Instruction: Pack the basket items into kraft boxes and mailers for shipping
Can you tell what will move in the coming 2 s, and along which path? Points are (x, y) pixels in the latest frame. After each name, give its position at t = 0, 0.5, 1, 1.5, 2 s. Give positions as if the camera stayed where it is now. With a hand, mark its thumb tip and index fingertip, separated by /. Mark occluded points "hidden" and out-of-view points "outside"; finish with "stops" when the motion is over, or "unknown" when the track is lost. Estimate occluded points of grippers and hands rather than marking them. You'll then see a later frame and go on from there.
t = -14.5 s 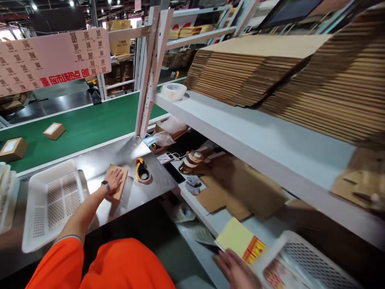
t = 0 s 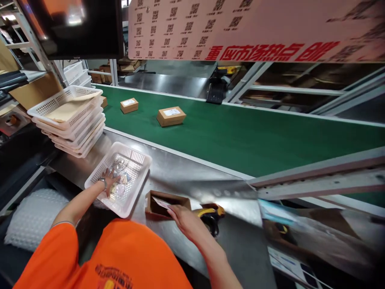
small clear bags of trinkets: (115, 181) (119, 185) (126, 174) (169, 206) (166, 209)
left hand: (105, 198)/(117, 181) (116, 194)/(121, 186) (127, 178)/(130, 171) (161, 214)/(171, 192) (159, 210)/(163, 200)

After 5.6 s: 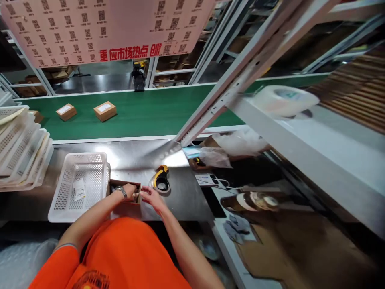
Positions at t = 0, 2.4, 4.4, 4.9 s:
small kraft box with flaps: (125, 192) (138, 194) hidden (139, 199)
yellow and black tape dispenser: (161, 180) hidden (148, 194) (147, 195)
left hand: (136, 199)/(136, 195) (128, 182)/(129, 179) unknown

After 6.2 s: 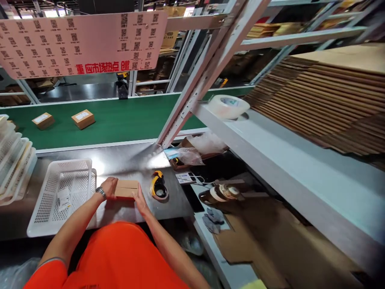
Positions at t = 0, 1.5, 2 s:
small kraft box with flaps: (126, 190) (124, 187) (112, 184)
white shipping label: (64, 199) (65, 191) (89, 191)
left hand: (115, 199)/(119, 181) (67, 198)/(67, 194) (97, 193)/(95, 186)
right hand: (135, 190)/(138, 180) (117, 199)/(118, 182) (93, 192)/(98, 197)

